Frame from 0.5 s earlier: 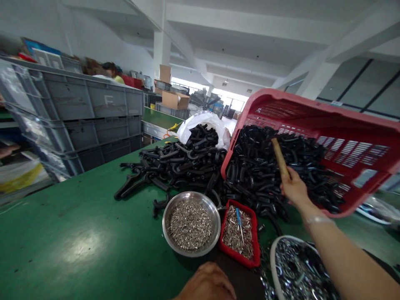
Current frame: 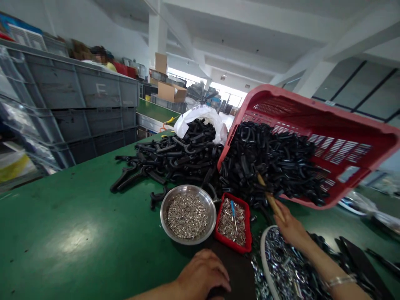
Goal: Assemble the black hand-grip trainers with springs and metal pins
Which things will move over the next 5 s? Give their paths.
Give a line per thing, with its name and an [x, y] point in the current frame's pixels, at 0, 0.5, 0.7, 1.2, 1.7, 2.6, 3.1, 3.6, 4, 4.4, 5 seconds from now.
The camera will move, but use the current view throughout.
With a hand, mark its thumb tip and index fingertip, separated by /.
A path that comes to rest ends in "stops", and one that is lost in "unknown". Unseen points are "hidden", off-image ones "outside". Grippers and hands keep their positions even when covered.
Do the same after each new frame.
wooden-handled hammer: [270, 198] [277, 183] [273, 202] [370, 262] outside outside stops
black plastic grip handle with spring slot: hidden [221, 210] [221, 210] [227, 213] [257, 260] outside [270, 288] [259, 281] [257, 285] outside outside
steel coil spring: hidden hidden hidden hidden hidden [325, 298] outside outside [283, 295] [278, 283] [265, 271]
bunch of black plastic handles: [247, 178] [248, 185] [245, 184] [250, 192] stops
left hand: outside/[232, 292] outside/[236, 293] [225, 299]/[237, 285] [221, 221]/[232, 211] [260, 269]/[258, 260] outside outside [279, 298]/[263, 294] outside/[264, 299] outside [255, 274]/[271, 299]
right hand: [276, 212]/[278, 200] [279, 205]/[284, 195] [278, 222]/[279, 210] outside/[379, 285] outside [330, 294]/[320, 291] outside outside/[279, 299] [291, 294]/[283, 289] [287, 277]/[278, 274] [278, 267]/[271, 264]

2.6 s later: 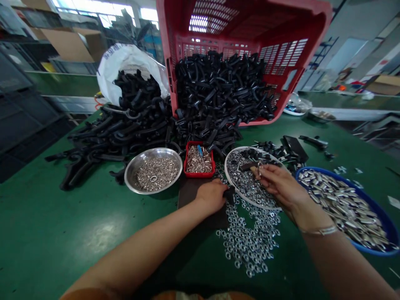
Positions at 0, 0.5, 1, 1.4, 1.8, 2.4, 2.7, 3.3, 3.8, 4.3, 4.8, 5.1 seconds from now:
black plastic grip handle with spring slot: [227, 194] [221, 186] [208, 186] [209, 189] [204, 201] [202, 201] [203, 199] [202, 198] [203, 199] [199, 202] stops
steel coil spring: [256, 174] [245, 195] [229, 190] [226, 185] [216, 180] [218, 179] [211, 181] [208, 180] [211, 180] [201, 181] [204, 180] [205, 179]
left hand: [224, 198]/[227, 193] [232, 190]/[229, 193] [221, 187]/[216, 191] [222, 190]/[218, 194] [217, 193]/[219, 193] [206, 183]/[218, 191] [205, 182]/[211, 186] [204, 182]/[211, 188] [206, 183]/[212, 190] [205, 180]/[207, 185] stops
right hand: [258, 170]/[255, 172] [250, 194]/[246, 188] [229, 185]/[226, 188] [230, 182]/[228, 182] [221, 173]/[217, 174] [224, 172]/[222, 173] [233, 193]/[230, 196] [228, 191]/[228, 194] [215, 188]/[210, 177] [207, 181]/[207, 184] [219, 156]/[218, 151] [250, 152]/[249, 154]

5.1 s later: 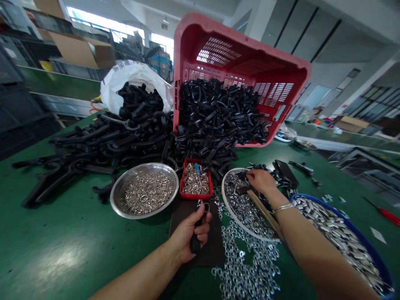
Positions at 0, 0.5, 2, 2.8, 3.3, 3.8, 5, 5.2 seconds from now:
wooden-handled hammer: [266, 214] [266, 214] [266, 214] [266, 214] [266, 214] [266, 214] [270, 223] [267, 220]
black plastic grip handle with spring slot: [198, 232] [197, 231] [196, 213] [193, 210] [199, 213] [201, 236] [199, 230] [199, 230]
steel coil spring: [202, 204] [203, 204] [198, 199] [207, 204] [212, 207] [211, 222] [215, 229] [215, 229]
black-knobbed adjusting screw: hidden [252, 172] [210, 219] [211, 209] [215, 218] [203, 247] [202, 242] [202, 242]
left hand: [202, 205]/[205, 214] [202, 207]/[206, 216] [199, 220]/[201, 217] [206, 205]/[202, 208] [214, 218]/[208, 212] [206, 257]/[199, 229] [195, 177]/[193, 176] [194, 180]/[194, 179]
right hand: [246, 175]/[246, 176] [250, 176]/[250, 172] [210, 228]/[203, 211] [212, 208]/[213, 226] [218, 212]/[213, 234] [214, 222]/[208, 216] [275, 237]/[275, 232] [274, 238]/[275, 232]

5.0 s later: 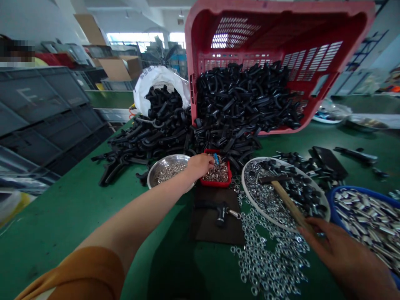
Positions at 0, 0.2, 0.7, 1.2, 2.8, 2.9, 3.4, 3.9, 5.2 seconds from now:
wooden-handled hammer: [295, 212] [292, 209] [292, 209] [292, 210] [254, 203] stops
black plastic grip handle with spring slot: [214, 209] [214, 209] [214, 209] [220, 215] [220, 203] [222, 203] [215, 214] [213, 209] [216, 217]
black plastic grip handle: hidden hidden hidden hidden hidden hidden [128, 170] [146, 163] [210, 203]
steel coil spring: [234, 214] [234, 214] [234, 214] [234, 214] [237, 191] [235, 191] [227, 193] [231, 187] [217, 204]
left hand: [214, 166]/[213, 165] [213, 168]/[213, 167] [227, 199]/[226, 199] [227, 206]/[224, 206] [236, 226]/[219, 192] [231, 221]/[219, 190] [135, 168]/[135, 165] [125, 138]/[134, 133] [210, 188]/[211, 195]
right hand: [302, 228]/[306, 224] [302, 229]/[306, 225] [301, 231]/[306, 224] [302, 231]/[306, 223] [242, 197]/[235, 192] [231, 190]/[225, 191] [214, 197]/[218, 199] [218, 191]/[219, 192] [208, 209]/[211, 214]

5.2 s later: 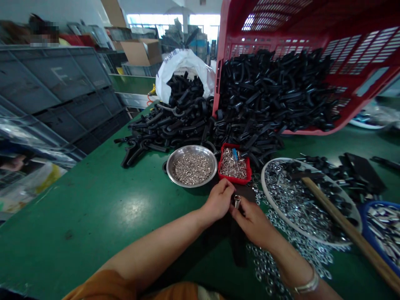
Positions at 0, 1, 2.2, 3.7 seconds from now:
black plastic grip handle with spring slot: [236, 213] [244, 204] [228, 211] [234, 212]
black plastic grip handle: [232, 198] [240, 195] [225, 193] [235, 197]
steel coil spring: [238, 201] [252, 192] [244, 202] [244, 201]
left hand: [233, 184]/[234, 191] [256, 211]/[242, 180] [230, 169]/[227, 168] [235, 194]/[232, 193]
right hand: [231, 205]/[232, 210] [243, 189]/[239, 191] [243, 171]/[243, 171] [252, 200]/[246, 195]

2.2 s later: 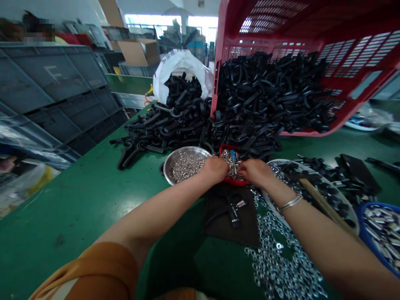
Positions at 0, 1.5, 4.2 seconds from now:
wooden-handled hammer: [328, 208] [328, 208] [337, 219]
black plastic grip handle: [222, 195] [232, 199] [230, 198]
left hand: [227, 171]/[224, 169] [232, 195]/[228, 195] [238, 227]/[230, 195]
right hand: [240, 173]/[240, 173] [249, 202]/[243, 196] [359, 258]/[357, 233]

